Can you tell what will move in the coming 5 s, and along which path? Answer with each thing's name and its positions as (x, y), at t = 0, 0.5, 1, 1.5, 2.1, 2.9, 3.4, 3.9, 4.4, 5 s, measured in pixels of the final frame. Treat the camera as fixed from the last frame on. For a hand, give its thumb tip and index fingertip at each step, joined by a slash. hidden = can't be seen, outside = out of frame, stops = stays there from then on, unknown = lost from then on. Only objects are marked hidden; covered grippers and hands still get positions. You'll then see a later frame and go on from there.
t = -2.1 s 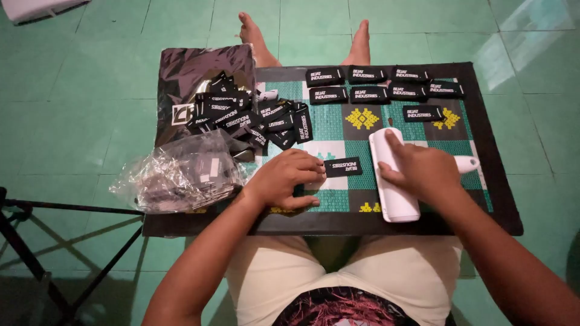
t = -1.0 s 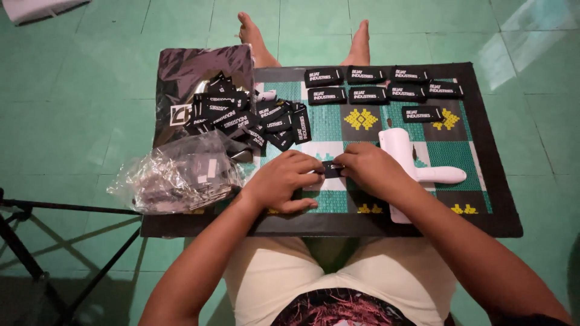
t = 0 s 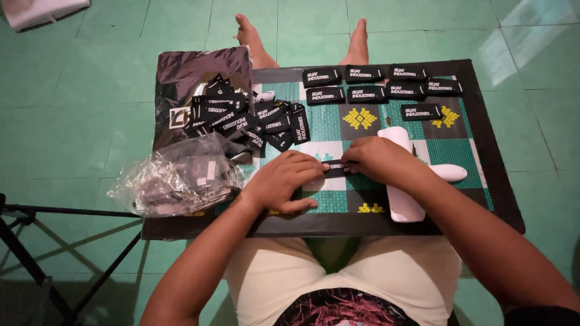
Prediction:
black fabric label with white lettering: (338, 168) (338, 168) (335, 168) (326, 167) (338, 135) (372, 126) stops
left hand: (318, 207)/(323, 178) (318, 207)/(317, 180) (315, 201)/(304, 179) (313, 197)/(301, 181) (337, 159)/(325, 128) (356, 130)/(353, 113) (351, 123)/(354, 113) (349, 122)/(351, 112) (349, 126)/(343, 122) (346, 125)/(354, 122)
right hand: (354, 171)/(346, 162) (360, 173)/(355, 165) (348, 168)/(344, 156) (330, 170)/(323, 160) (347, 126)/(351, 120) (390, 126)/(387, 110) stops

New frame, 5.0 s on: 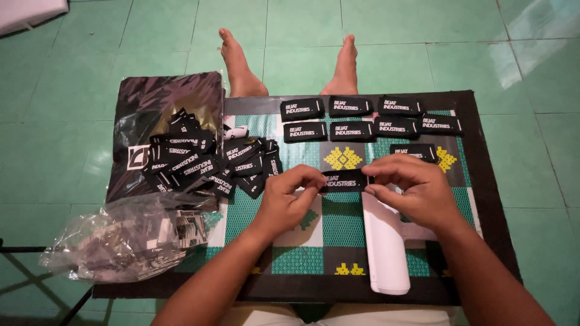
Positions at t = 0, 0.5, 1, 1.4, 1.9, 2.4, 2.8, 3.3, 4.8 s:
black fabric label with white lettering: (344, 181) (349, 180) (391, 159) (415, 150) (408, 151) (409, 153) stops
left hand: (318, 182)/(325, 183) (329, 183)/(332, 176) (370, 162)/(374, 144) (397, 153)/(400, 141) (394, 156)/(395, 144) (398, 159)/(396, 150) (397, 168)/(397, 151) (394, 166)/(392, 155) (392, 165)/(388, 158)
right hand: (369, 190)/(366, 169) (370, 189)/(369, 168) (417, 167)/(416, 146) (439, 157)/(436, 139) (429, 155)/(424, 141) (427, 156)/(420, 142) (427, 156)/(421, 143) (428, 158)/(423, 145) (423, 163)/(426, 160)

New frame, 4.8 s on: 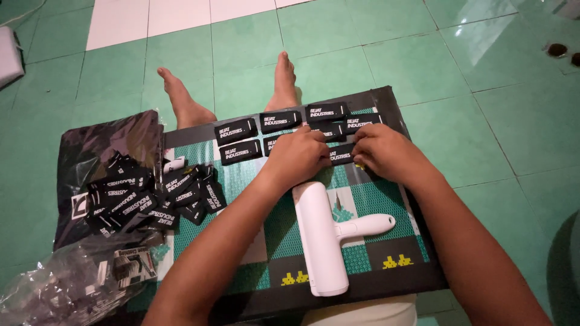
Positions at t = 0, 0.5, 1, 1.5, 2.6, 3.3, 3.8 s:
right hand: (359, 159)/(361, 155) (361, 159)/(358, 145) (364, 158)/(361, 147) (364, 157)/(360, 145) stops

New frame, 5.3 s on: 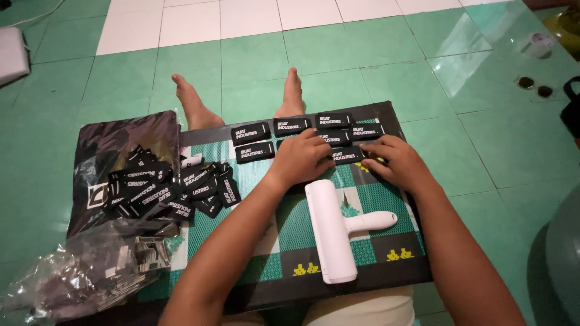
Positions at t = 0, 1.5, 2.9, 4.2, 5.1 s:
black fabric label with white lettering: hidden (234, 223) (247, 238) (237, 244) (239, 243)
left hand: (332, 164)/(327, 155) (224, 251)/(212, 227) (225, 259)/(226, 248) (222, 263)/(225, 249) (223, 263)/(227, 248)
right hand: (365, 162)/(363, 148) (242, 226)/(241, 209) (272, 236)/(270, 231) (221, 178)/(225, 177) (243, 203)/(234, 202)

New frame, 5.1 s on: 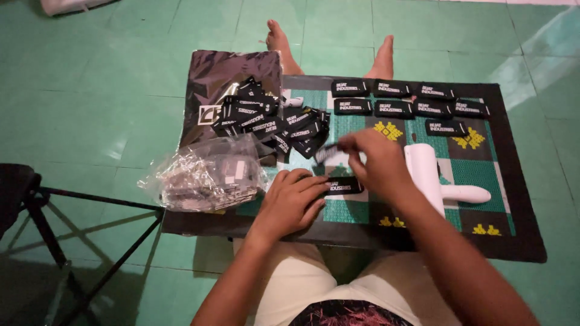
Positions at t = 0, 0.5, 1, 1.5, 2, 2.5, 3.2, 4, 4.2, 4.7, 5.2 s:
black fabric label with white lettering: (330, 152) (342, 186) (345, 187) (357, 184) (340, 169) (342, 175) (336, 177) (316, 176) stops
left hand: (325, 200)/(328, 188) (330, 201)/(327, 177) (334, 193)/(335, 180) (346, 186)/(351, 171) (332, 172)/(333, 159) (332, 172)/(333, 162) (325, 175)/(325, 166) (307, 176)/(311, 164) (312, 180)/(311, 163) stops
right hand: (350, 151)/(344, 147) (361, 194)/(355, 192) (354, 195)/(358, 181) (370, 192)/(368, 179) (351, 169)/(350, 156) (355, 173)/(352, 158) (348, 171)/(344, 163) (331, 173)/(326, 162) (332, 173)/(326, 165) (333, 174)/(326, 161) (334, 179)/(329, 162)

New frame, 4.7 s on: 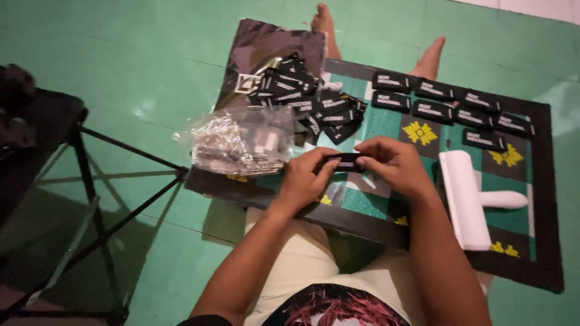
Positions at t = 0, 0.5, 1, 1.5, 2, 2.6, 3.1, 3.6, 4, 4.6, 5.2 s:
black fabric label with white lettering: (345, 162) (345, 162) (346, 163) (349, 163) (348, 162) (373, 170) (386, 168) (388, 169) (387, 169) (389, 170) (395, 167)
left hand: (337, 161)/(339, 153) (336, 163)/(339, 150) (337, 161)/(342, 152) (337, 161)/(343, 153) (335, 160)/(342, 153) (350, 173)/(355, 164) (366, 180)/(368, 171) (368, 183)/(372, 172) stops
right hand: (359, 161)/(356, 147) (359, 166)/(358, 148) (361, 165)/(359, 149) (364, 163)/(367, 149) (364, 168)/(362, 153) (391, 180)/(386, 166) (402, 179)/(397, 164) (403, 179)/(399, 165) (402, 181)/(399, 167) (405, 182)/(407, 171) (433, 171)/(444, 153)

